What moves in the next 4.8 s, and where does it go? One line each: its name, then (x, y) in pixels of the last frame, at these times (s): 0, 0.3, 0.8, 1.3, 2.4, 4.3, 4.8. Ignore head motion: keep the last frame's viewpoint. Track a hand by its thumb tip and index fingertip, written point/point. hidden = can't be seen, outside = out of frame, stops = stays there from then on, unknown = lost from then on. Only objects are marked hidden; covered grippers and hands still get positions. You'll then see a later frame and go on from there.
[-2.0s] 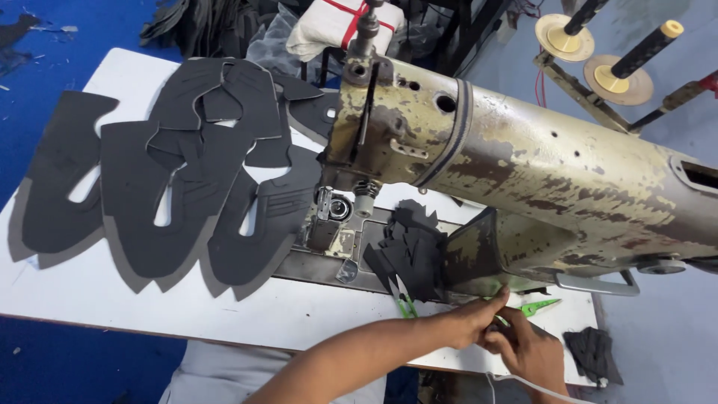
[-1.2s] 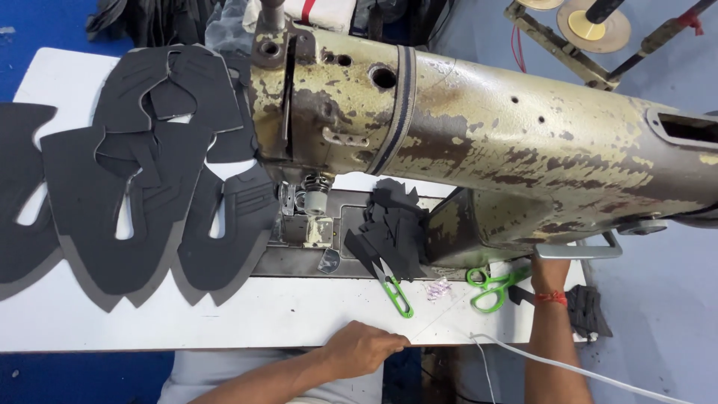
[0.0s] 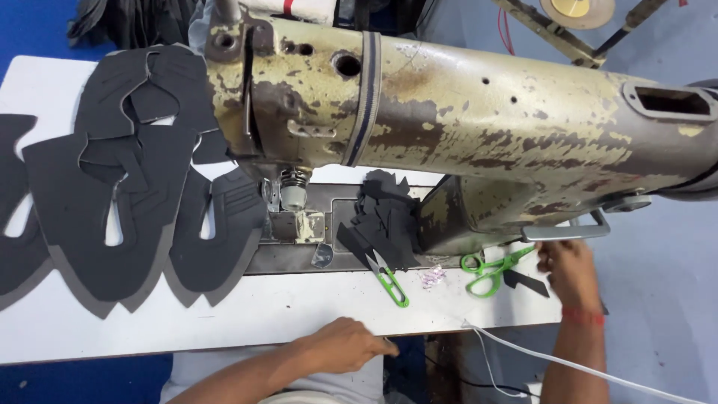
left hand: (371, 352)/(393, 356) (333, 394)/(355, 394) (349, 362)/(355, 359) (366, 349)/(373, 346) (325, 347)/(347, 349) unknown
right hand: (547, 240)/(539, 242) (539, 232)/(532, 238) (549, 235)/(544, 221) (544, 228)/(545, 218) (550, 202)/(551, 194) (567, 209)/(554, 200) (516, 263)/(522, 281)

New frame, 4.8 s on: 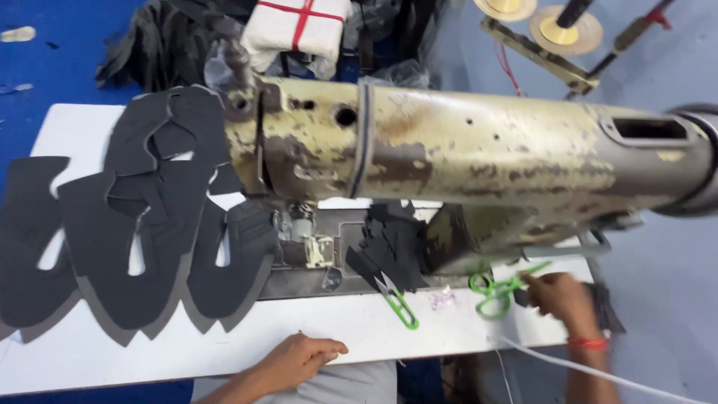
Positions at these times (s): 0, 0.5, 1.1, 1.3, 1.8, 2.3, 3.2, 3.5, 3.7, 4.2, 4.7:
green-handled scissors: (507, 288) (508, 296) (537, 305) (532, 295) (513, 288) stops
small metal bobbin: hidden hidden hidden hidden hidden (271, 332) (285, 315) (314, 314) (324, 318) (279, 331) (274, 308)
left hand: (332, 356)/(343, 351) outside/(424, 398) (515, 369)/(538, 353) (483, 376)/(508, 364) (140, 322)/(157, 307) (234, 298)/(256, 289) (240, 296)/(260, 286) (249, 342)/(267, 346) (34, 303)/(73, 295) (224, 359)/(240, 352) (255, 318)/(270, 308)
right hand: (525, 273)/(532, 291) (488, 295)/(502, 324) (505, 321)/(541, 340) (503, 305)/(538, 323) (578, 311)/(596, 314) (272, 349)/(272, 339) (289, 319)/(289, 303) (317, 317)/(315, 298) (329, 323)/(324, 302) (282, 340)/(278, 317) (285, 311)/(277, 291)

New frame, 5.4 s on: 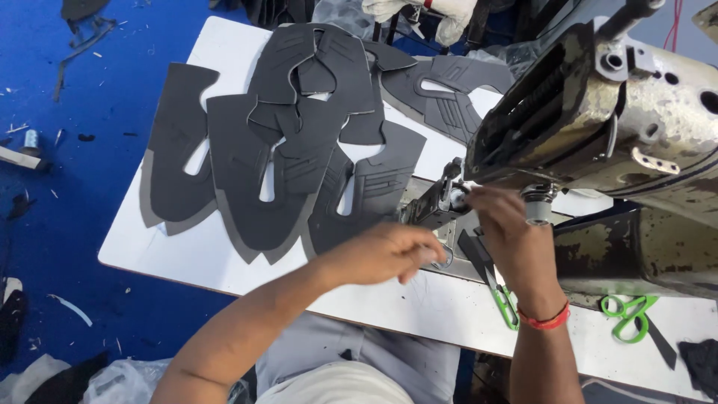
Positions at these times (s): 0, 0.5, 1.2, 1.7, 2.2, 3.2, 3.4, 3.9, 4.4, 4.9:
green thread snips: (503, 301) (503, 301) (503, 301) (503, 301) (503, 301) (503, 301) (501, 300) (499, 299) (454, 266) (468, 252)
round metal bobbin cover: (444, 256) (444, 256) (444, 256) (444, 256) (448, 253) (463, 199) stops
left hand: (438, 253)/(445, 257) (474, 293)/(494, 301) (359, 326)/(387, 332) (439, 257)/(453, 257) (289, 274)/(297, 268) (287, 265)/(295, 260) (279, 294)/(291, 286) (261, 333)/(281, 320) (253, 341)/(276, 324) (218, 341)/(227, 329)
right hand: (478, 210)/(470, 198) (460, 192)/(462, 189) (520, 239)/(504, 240) (444, 310)/(433, 308) (451, 263)/(448, 252) (471, 215)/(477, 211) (477, 268)/(484, 265) (501, 298)/(504, 290) (437, 268)/(461, 251) (464, 260)/(455, 260)

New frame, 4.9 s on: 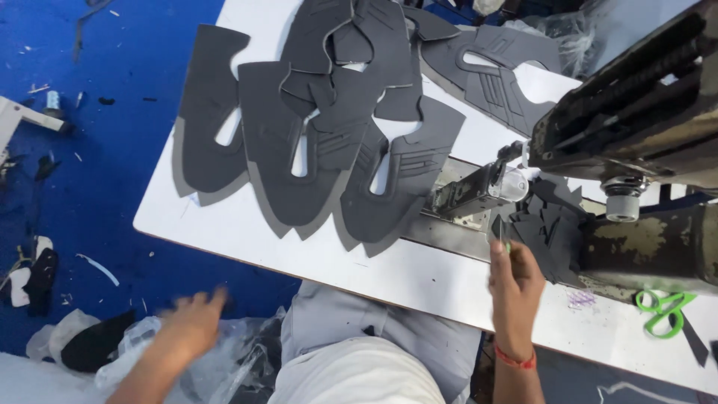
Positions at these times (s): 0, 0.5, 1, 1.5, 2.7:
black shoe upper with grey edge: (394, 176) (394, 176) (400, 174) (401, 129) (453, 99)
left hand: (235, 314)/(244, 302) (323, 249)/(325, 222) (386, 181)/(373, 159) (424, 123)/(418, 95) (470, 106)/(481, 77)
right hand: (497, 246)/(486, 246) (497, 263)/(517, 256) (507, 247)/(493, 247) (516, 133)/(486, 137) (539, 138)/(554, 114)

